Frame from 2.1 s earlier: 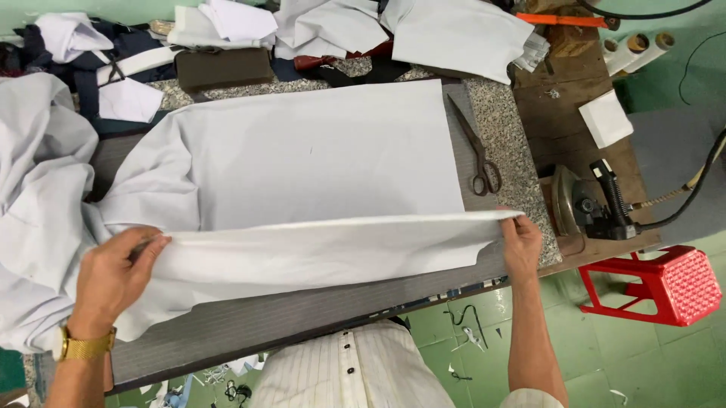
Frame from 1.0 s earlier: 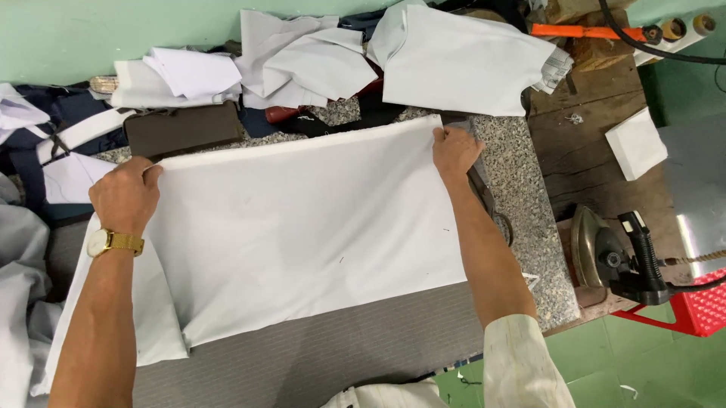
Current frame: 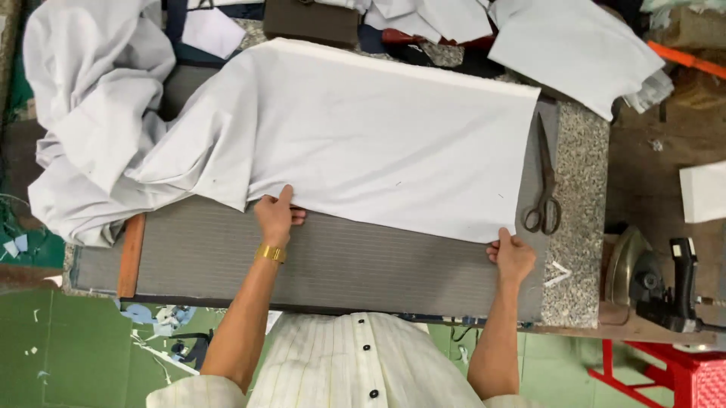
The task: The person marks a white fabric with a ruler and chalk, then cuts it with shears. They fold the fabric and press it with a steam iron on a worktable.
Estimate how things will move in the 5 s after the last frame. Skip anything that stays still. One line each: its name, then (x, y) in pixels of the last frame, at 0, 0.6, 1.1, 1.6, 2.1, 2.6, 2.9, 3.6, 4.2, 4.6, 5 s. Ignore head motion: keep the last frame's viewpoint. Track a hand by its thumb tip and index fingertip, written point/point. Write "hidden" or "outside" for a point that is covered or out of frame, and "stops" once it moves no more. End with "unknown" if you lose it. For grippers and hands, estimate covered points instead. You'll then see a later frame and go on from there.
large white fabric: (340, 147) (342, 140) (339, 81) (346, 155) (343, 178) (336, 198) (336, 198) (349, 203) (346, 203) (347, 204) (355, 201)
left hand: (289, 187)/(288, 203) (274, 172)/(274, 174) (182, 48)/(177, 44) (214, 188)/(198, 169) (249, 234)/(249, 235) (269, 271)/(270, 289) (306, 169)/(310, 154) (375, 142)/(386, 128) (426, 156)/(443, 138) (415, 155)/(434, 136) (339, 152)/(339, 148)
right hand: (502, 232)/(495, 243) (497, 222)/(498, 230) (552, 96)/(550, 90) (547, 219)/(553, 207) (491, 259)/(489, 268) (547, 271)/(554, 267) (519, 182)/(520, 175) (509, 151)/(512, 138) (515, 148)/(515, 144) (509, 182)/(509, 178) (535, 207)/(537, 204)

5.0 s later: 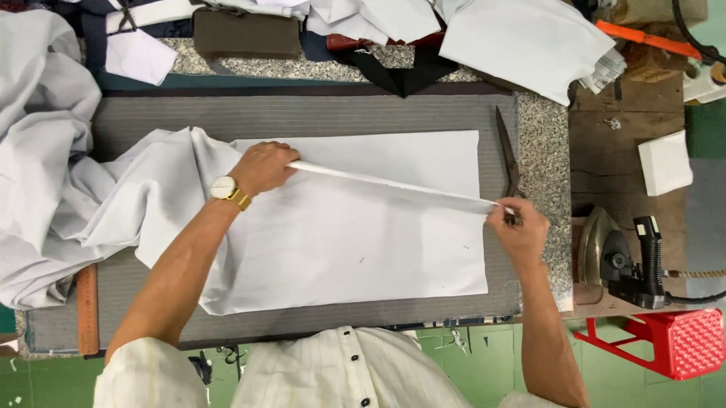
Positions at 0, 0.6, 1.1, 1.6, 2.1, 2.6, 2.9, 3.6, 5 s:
large white fabric: (318, 221) (309, 216) (316, 226) (313, 221) (295, 206) stops
steam iron: (619, 261) (619, 261) (619, 261) (619, 261) (619, 261) (619, 261) (619, 261) (631, 268) (407, 178)
left hand: (294, 170)/(295, 166) (226, 160)/(221, 166) (242, 145)/(233, 150) (242, 144)/(233, 139) (327, 191)/(320, 159) (329, 193)/(320, 160) (334, 193)/(324, 164) (260, 285)/(249, 277) (280, 264)/(272, 255)
right hand: (500, 205)/(501, 202) (491, 151)/(492, 150) (472, 139)/(473, 137) (471, 132)/(476, 131) (398, 185)/(411, 159) (488, 229)/(499, 216) (613, 279)/(631, 268) (645, 246)/(654, 250) (391, 151)/(416, 146)

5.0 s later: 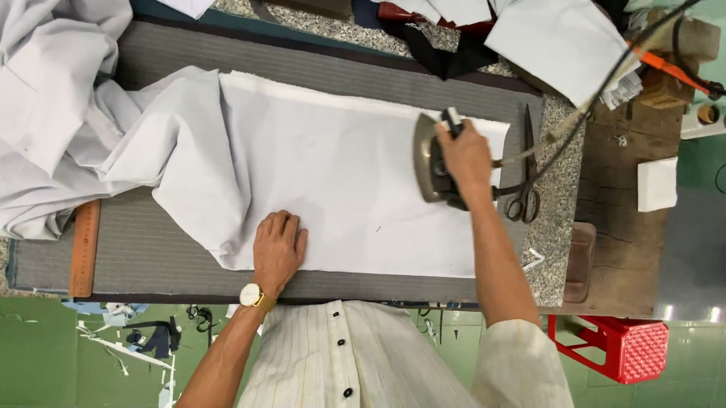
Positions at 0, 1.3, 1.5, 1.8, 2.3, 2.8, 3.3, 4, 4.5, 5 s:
steam iron: (442, 161) (351, 139) (429, 143) (455, 164) (293, 219) (385, 246) (487, 264) (291, 158) (455, 174) (497, 253)
left hand: (304, 229)/(297, 220) (305, 247)/(295, 227) (303, 247)/(295, 229) (295, 246)/(292, 233) (211, 205)/(219, 197) (293, 224)/(293, 222) (297, 230)/(294, 223) (305, 270)/(303, 258) (310, 262)/(303, 253) (311, 258)/(306, 250)
right hand: (436, 131)/(457, 130) (320, 112)/(344, 125) (417, 101)/(429, 125) (458, 123)/(465, 151) (249, 201)/(270, 203) (363, 227)/(383, 231) (485, 233)/(490, 256) (257, 126)/(278, 141) (455, 130)/(461, 153) (494, 213)/(500, 239)

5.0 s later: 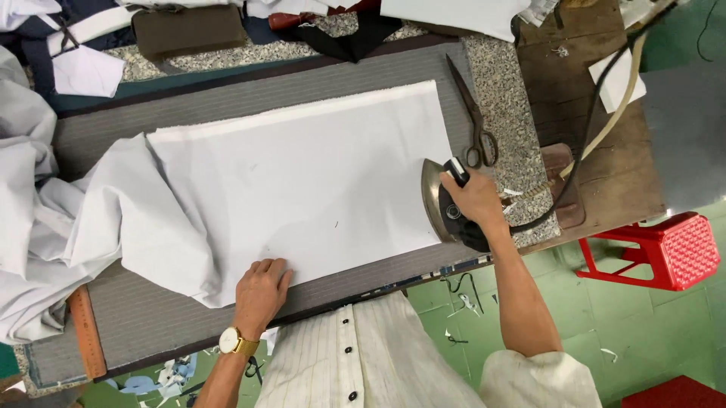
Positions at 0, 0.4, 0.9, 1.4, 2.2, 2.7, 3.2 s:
steam iron: (454, 206) (415, 147) (411, 181) (553, 231) (586, 183) (599, 185) (599, 185)
left hand: (289, 273)/(283, 267) (290, 269)/(282, 263) (289, 262)/(281, 266) (291, 263)/(280, 263) (300, 277)/(289, 270) (235, 294)/(226, 292) (146, 318)/(128, 322)
right hand: (441, 169)/(457, 192) (394, 114)/(415, 131) (389, 158)/(407, 171) (541, 200)/(550, 220) (593, 145)/(598, 180) (581, 142)/(596, 143) (499, 134)/(498, 135)

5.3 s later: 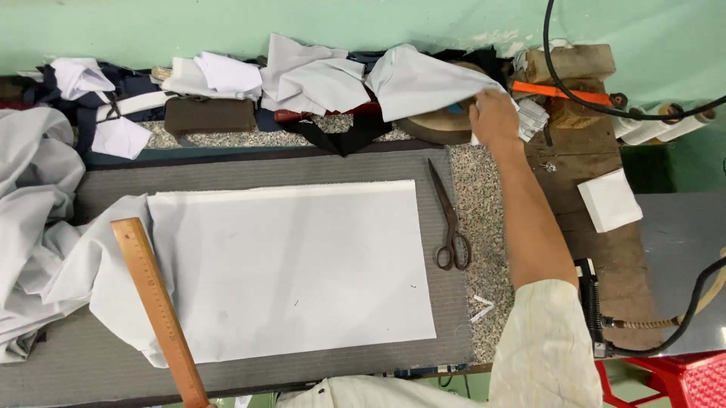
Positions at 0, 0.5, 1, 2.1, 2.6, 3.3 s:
folded white cloth piece: (437, 85) (444, 65) (451, 77) (339, 131) (338, 224) (340, 227)
right hand: (472, 108)/(477, 103) (474, 62)/(494, 41) (475, 105)/(488, 97) (355, 166)/(355, 170) (418, 279)/(413, 272) (394, 275)/(407, 273)

